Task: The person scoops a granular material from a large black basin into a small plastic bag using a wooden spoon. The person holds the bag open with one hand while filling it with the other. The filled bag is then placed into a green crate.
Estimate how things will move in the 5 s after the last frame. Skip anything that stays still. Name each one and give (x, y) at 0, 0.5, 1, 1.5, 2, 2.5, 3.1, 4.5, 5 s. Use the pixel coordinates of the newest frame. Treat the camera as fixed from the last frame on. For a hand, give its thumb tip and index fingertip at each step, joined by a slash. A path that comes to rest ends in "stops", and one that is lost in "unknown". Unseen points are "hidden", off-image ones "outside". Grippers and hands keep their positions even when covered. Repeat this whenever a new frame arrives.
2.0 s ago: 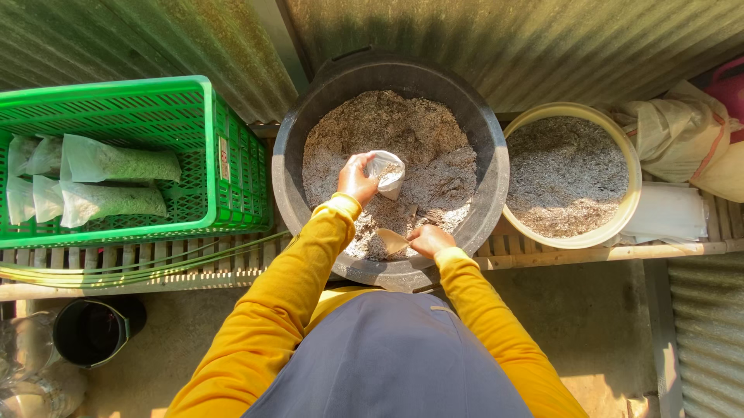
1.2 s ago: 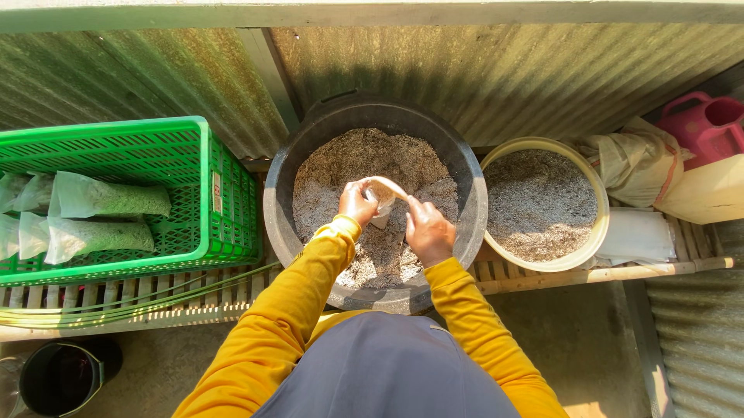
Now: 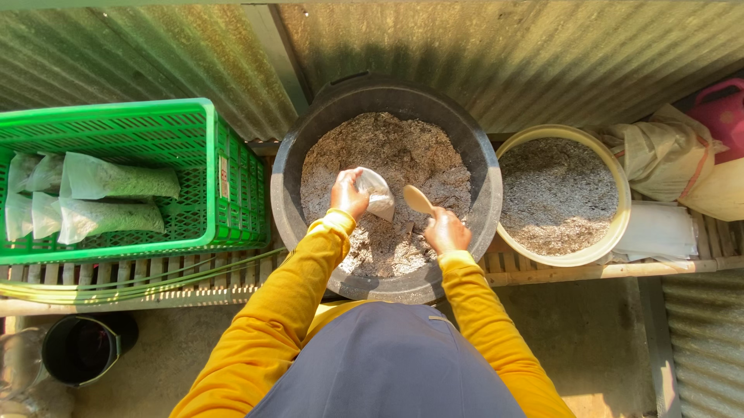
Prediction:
wooden spoon: (423, 203) (391, 248) (398, 253) (415, 189) (403, 178) (406, 265) (395, 250) (397, 181) (414, 235)
left hand: (363, 193)/(364, 172) (365, 195)/(365, 173) (370, 193)/(370, 171) (379, 191)/(381, 169) (375, 190)/(376, 172) (368, 190)/(370, 170) (369, 196)/(372, 174) (376, 190)/(378, 170) (370, 193)/(377, 176)
right hand: (431, 219)/(433, 211) (408, 255)/(399, 249) (420, 257)/(412, 254) (433, 204)/(429, 197) (413, 206)/(419, 186) (425, 261)/(418, 256) (413, 258)/(406, 249) (409, 206)/(412, 189) (434, 241)/(430, 234)

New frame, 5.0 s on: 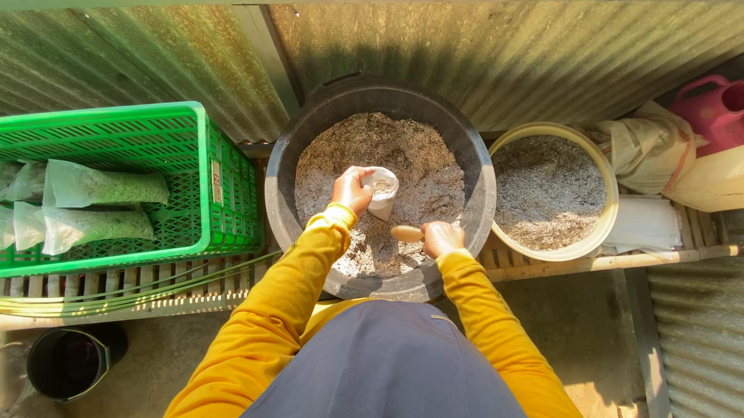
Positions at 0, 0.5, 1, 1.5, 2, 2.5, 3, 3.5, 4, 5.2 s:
wooden spoon: (410, 233) (390, 259) (395, 245) (405, 180) (411, 166) (394, 153) (397, 238) (368, 227) (367, 237) (404, 233)
right hand: (431, 238)/(427, 231) (406, 267)/(398, 258) (421, 251)/(410, 247) (423, 199)/(423, 185) (414, 191)/(422, 184) (403, 178)/(403, 180) (414, 238)/(416, 235) (386, 233)/(380, 229) (395, 239)/(380, 233) (427, 245)/(417, 237)

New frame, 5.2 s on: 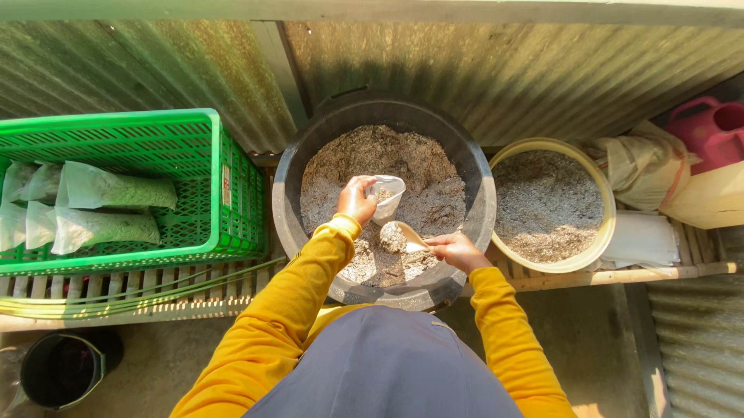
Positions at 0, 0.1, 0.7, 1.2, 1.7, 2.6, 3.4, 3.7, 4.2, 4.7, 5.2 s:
wooden spoon: (409, 239) (417, 225) (406, 189) (419, 181) (391, 254) (419, 225) (398, 186) (430, 189) (387, 256) (394, 262) (414, 200)
right hand: (432, 251)/(422, 243) (441, 238)/(432, 229) (417, 210)/(421, 195) (434, 209)/(439, 192) (410, 260)/(402, 254) (441, 242)/(434, 234) (406, 218)/(413, 195) (437, 218)/(446, 200) (405, 261)/(399, 256) (413, 265)/(407, 261) (436, 215)/(430, 207)

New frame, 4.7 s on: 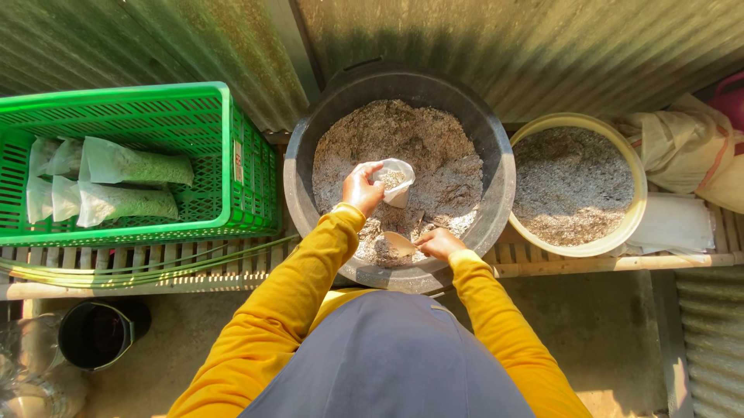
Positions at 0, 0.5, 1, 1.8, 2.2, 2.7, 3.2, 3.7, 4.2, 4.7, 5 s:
wooden spoon: (402, 245) (424, 182) (403, 169) (394, 237) (397, 252) (419, 213) (405, 170) (422, 224) (395, 253) (401, 241) (421, 193)
right hand: (421, 249)/(415, 244) (446, 198)/(440, 190) (418, 194)/(421, 177) (411, 247)/(404, 241) (418, 254)/(406, 248) (446, 222)/(435, 216) (424, 194)/(424, 173) (444, 231)/(437, 225) (417, 259)/(406, 251) (427, 247)/(418, 242) (448, 206)/(438, 200)

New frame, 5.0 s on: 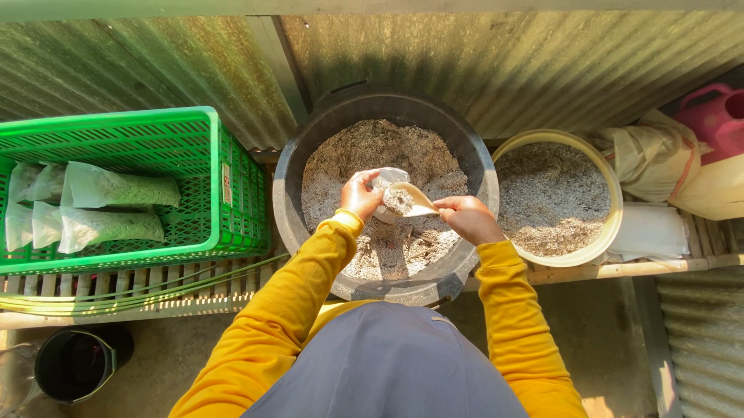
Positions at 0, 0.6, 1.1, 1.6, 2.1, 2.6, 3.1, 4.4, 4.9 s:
wooden spoon: (416, 203) (418, 180) (434, 198) (392, 265) (405, 250) (414, 184) (423, 176) (409, 266) (414, 193)
left hand: (381, 194)/(380, 172) (382, 195)/(381, 174) (371, 195)/(371, 174) (377, 197)/(373, 176) (374, 194)/(377, 176) (379, 195)/(379, 176) (367, 196)/(364, 176) (376, 199)/(374, 179) (376, 200)/(376, 179)
right hand: (443, 215)/(433, 210) (443, 197)/(438, 186) (451, 209)/(450, 200) (410, 271)/(404, 266) (431, 261)/(421, 252) (438, 201)/(432, 192) (439, 206)/(442, 188) (436, 267)/(422, 259) (440, 209)/(433, 200)

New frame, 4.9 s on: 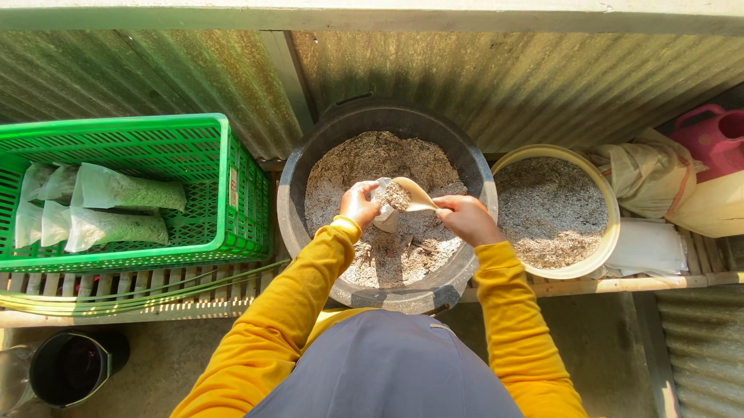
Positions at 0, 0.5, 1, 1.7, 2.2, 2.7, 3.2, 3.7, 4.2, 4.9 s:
wooden spoon: (416, 197) (407, 181) (394, 169) (384, 183) (397, 177) (432, 184) (431, 219) (445, 199) (449, 240) (442, 221)
left hand: (379, 204)/(379, 184) (373, 203)/(370, 185) (371, 200)/(374, 193) (365, 196)/(362, 183) (368, 200)/(371, 199) (373, 202)/(379, 191) (376, 199)/(381, 185) (374, 197)/(374, 182) (371, 200)/(377, 193) (376, 202)/(377, 188)
right hand: (441, 214)/(434, 205) (421, 204)/(429, 189) (401, 195)/(403, 200) (396, 207)/(399, 209) (410, 199)/(412, 202) (444, 196)/(445, 204) (438, 237)/(443, 238) (456, 213)/(458, 211) (459, 230)/(464, 234) (458, 232)/(457, 227)

